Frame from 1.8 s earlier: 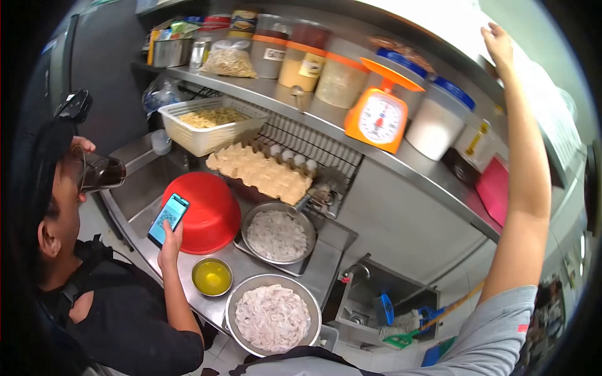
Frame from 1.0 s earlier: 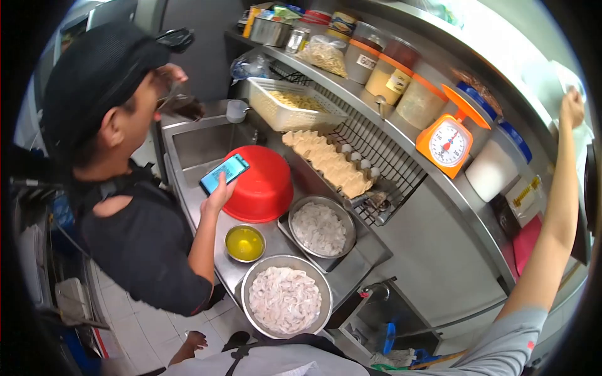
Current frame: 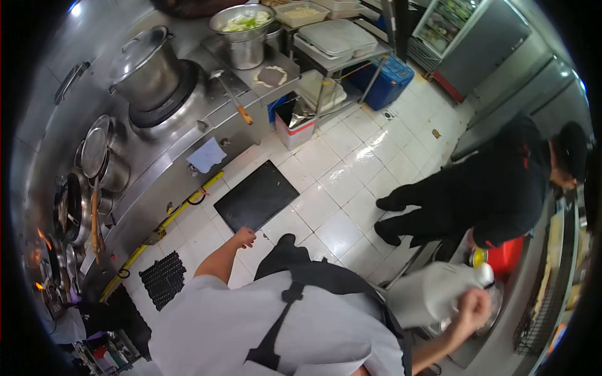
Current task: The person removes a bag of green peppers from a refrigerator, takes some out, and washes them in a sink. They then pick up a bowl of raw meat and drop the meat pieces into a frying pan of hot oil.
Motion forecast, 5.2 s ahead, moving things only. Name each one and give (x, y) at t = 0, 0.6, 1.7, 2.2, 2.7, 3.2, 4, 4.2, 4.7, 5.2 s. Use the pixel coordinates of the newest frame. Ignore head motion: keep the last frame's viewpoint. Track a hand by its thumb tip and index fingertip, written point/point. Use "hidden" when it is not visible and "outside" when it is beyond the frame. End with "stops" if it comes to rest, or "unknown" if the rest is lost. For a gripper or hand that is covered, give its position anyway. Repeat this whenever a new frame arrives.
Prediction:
white plastic jug: (435, 293) (307, 86) (265, 57) stops
light blue cloth: (206, 155) (206, 155) (198, 155) (189, 157) (153, 179) (111, 211) hidden hidden hidden hidden
mesh skimmer with metal handle: hidden hidden (66, 207) (66, 207) (66, 207) (66, 207) (57, 196) (50, 197) (50, 222) (42, 238)
perforated steel scoop: hidden hidden (71, 261) (71, 261) (71, 261) (71, 261) (71, 261) (71, 261) (63, 257) (57, 254)
bunch of golden fried pieces: hidden hidden hidden hidden hidden hidden (62, 217) (62, 217) (62, 217) (61, 241)
left hand: (255, 238)/(254, 238) (218, 230)/(219, 231) (204, 161)/(195, 165) (196, 152)/(199, 149) (187, 219)/(186, 220) (169, 306)/(171, 307) (113, 318)/(115, 317) (89, 299)/(91, 295) (71, 280)/(72, 279) (66, 277)/(67, 277)
right hand: (470, 295)/(469, 298) (311, 70)/(315, 74) (248, 140)/(247, 139) (198, 154)/(201, 154) (184, 173)/(185, 173) (78, 202)/(80, 202) (60, 208)/(58, 204) (59, 209)/(59, 207) (63, 242)/(63, 240) (58, 252)/(58, 250)

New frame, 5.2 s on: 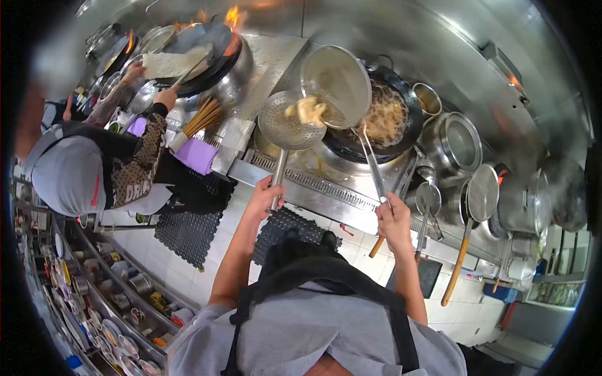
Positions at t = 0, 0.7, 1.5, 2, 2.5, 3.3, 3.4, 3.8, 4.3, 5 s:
mesh skimmer with metal handle: (336, 87) (398, 106) (370, 117) stops
perforated steel scoop: (293, 120) (291, 133) (275, 138) (273, 110) (274, 140) stops
steel ladle with brown grip: (428, 198) (428, 199) (428, 199) (327, 83) (269, 143) (164, 305) (149, 326) outside (121, 331) (456, 171)
bunch of golden fried pieces: (309, 110) (291, 136) (275, 141) (271, 111) (270, 149) (166, 311) (151, 328) (124, 366) (138, 370) (138, 370)
left hand: (285, 188)/(282, 185) (274, 198)/(274, 196) (263, 203)/(262, 200) (263, 192)/(262, 179) (267, 198)/(268, 195) (251, 339)/(253, 338) (242, 343)/(244, 341) (179, 367)/(179, 366) (146, 354)/(146, 353) (181, 305)/(183, 304)
right hand: (384, 205)/(380, 196) (416, 184)/(414, 176) (415, 248)/(423, 240) (349, 221)/(352, 208) (312, 218)/(301, 213) (224, 322)/(222, 317) (194, 337)/(193, 333) (142, 367)/(140, 365) (162, 347)/(156, 341) (392, 272)/(407, 264)

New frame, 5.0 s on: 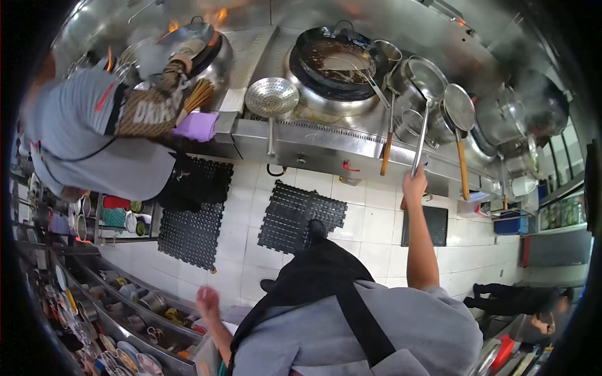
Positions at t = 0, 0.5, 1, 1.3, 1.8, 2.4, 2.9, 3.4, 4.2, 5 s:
mesh skimmer with metal handle: (344, 64) (344, 64) (379, 38) (362, 54) (341, 53) (329, 54) hidden hidden (349, 67) (349, 67)
steel ladle with brown grip: (426, 79) (414, 121) stops
small steel bowl: (151, 365) (151, 365) (151, 365) (151, 365) (151, 365) (151, 365) (151, 365) (149, 363) (290, 136) (314, 61)
metal tongs: hidden hidden hidden hidden hidden hidden hidden hidden (422, 145) (352, 77)
left hand: (200, 292)/(202, 290) (260, 231)/(260, 229) (264, 221)/(264, 222) (257, 211)/(258, 212) (255, 198)/(255, 199) (265, 246)/(265, 248) (199, 340)/(199, 338) (151, 360)/(147, 356) (281, 160)/(279, 155) (303, 80)/(305, 80)
right hand: (407, 174)/(417, 163) (407, 124)/(415, 115) (400, 89)/(399, 78) (380, 87)/(378, 89) (373, 87)/(367, 85) (374, 89)/(371, 79) (297, 171)/(286, 164) (351, 186)/(353, 184) (432, 142)/(432, 138) (382, 90)/(377, 80)

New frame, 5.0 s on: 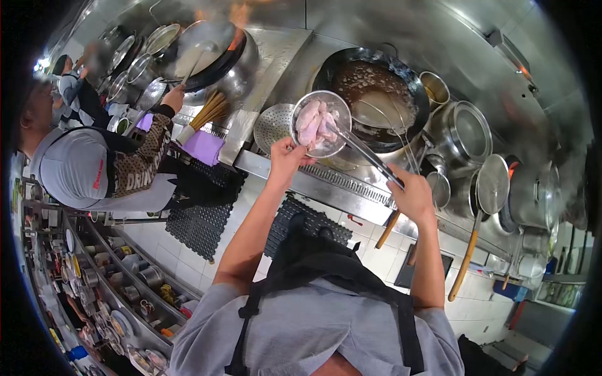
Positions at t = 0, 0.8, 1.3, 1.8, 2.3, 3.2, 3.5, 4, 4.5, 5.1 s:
small steel bowl: (321, 123) (298, 91) (296, 90) (303, 84) (303, 92) (301, 103) (299, 104) (306, 93) (297, 96) (297, 96)
metal tongs: (365, 153) (356, 115) (384, 99) (353, 116) (382, 98) (382, 100) (391, 81) (340, 118) (351, 99) (379, 90)
raw chicken wing: hidden (312, 97) (361, 84) hidden hidden hidden hidden hidden hidden hidden
left hand: (304, 145)/(307, 144) (294, 116)/(297, 114) (291, 112)/(295, 111) (300, 111)/(302, 110) (298, 115)/(301, 114) (293, 125)/(296, 122) (294, 125)/(297, 124) (299, 118)/(302, 118) (293, 119)/(294, 120) (295, 118)/(297, 118)
right hand: (395, 185)/(394, 166) (381, 134)/(383, 121) (399, 114)/(402, 105) (373, 135)/(376, 123) (396, 121)/(402, 110) (399, 113)/(401, 109) (405, 103)/(410, 97) (363, 142)/(363, 129) (376, 133)/(378, 119) (392, 117)/(396, 107)

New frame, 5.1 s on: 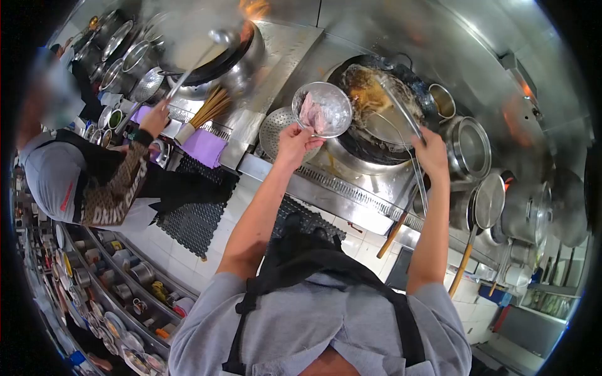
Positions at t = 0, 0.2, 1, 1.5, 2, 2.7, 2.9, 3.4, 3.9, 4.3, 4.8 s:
small steel bowl: (322, 110) (326, 102) (329, 108) (334, 105) (345, 103) (309, 129) (294, 170) (256, 262) (195, 348) (137, 354) (104, 331)
metal tongs: (401, 109) (359, 144) (377, 140) (421, 117) (364, 138) (397, 125) (458, 182) hidden hidden hidden hidden
raw chicken wing: hidden hidden hidden (333, 112) (338, 101) (361, 100) hidden hidden hidden hidden hidden
left hand: (311, 129)/(313, 129) (314, 127)/(316, 126) (315, 129)/(318, 129) (319, 122)/(320, 122) (326, 125)/(326, 127) (292, 150)/(296, 146) (270, 190)/(274, 185) (251, 280)/(253, 274) (206, 352)/(208, 351) (201, 371)/(201, 367) outside
right hand: (412, 139)/(415, 129) (386, 164)/(388, 150) (397, 159)/(400, 147) (438, 146)/(441, 135) (389, 162)/(391, 149) (413, 152)/(418, 144) (464, 207)/(468, 201) (434, 220)/(438, 222) (206, 331)/(204, 324) (138, 337)/(138, 336) (105, 316)/(105, 315)

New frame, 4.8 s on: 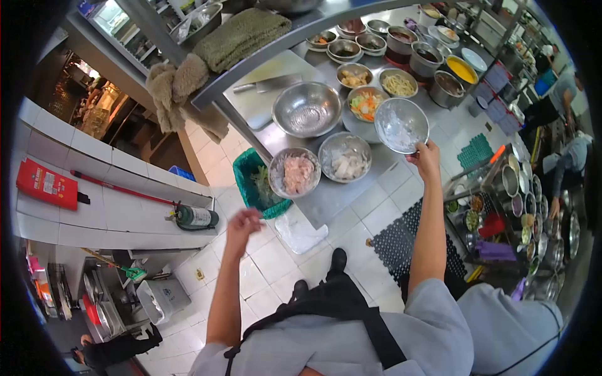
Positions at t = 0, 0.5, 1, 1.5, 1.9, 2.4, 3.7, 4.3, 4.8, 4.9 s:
small steel bowl: (402, 125) (323, 60) (310, 62) hidden hidden hidden hidden hidden hidden hidden
left hand: (256, 221)/(256, 214) (247, 107)/(247, 114) (247, 109)/(249, 115) (279, 123)/(274, 114) (357, 337)/(373, 329) outside outside outside outside outside
right hand: (416, 144)/(413, 138) (334, 70)/(332, 68) (338, 71)/(337, 74) (356, 350)/(357, 350) outside outside outside unknown

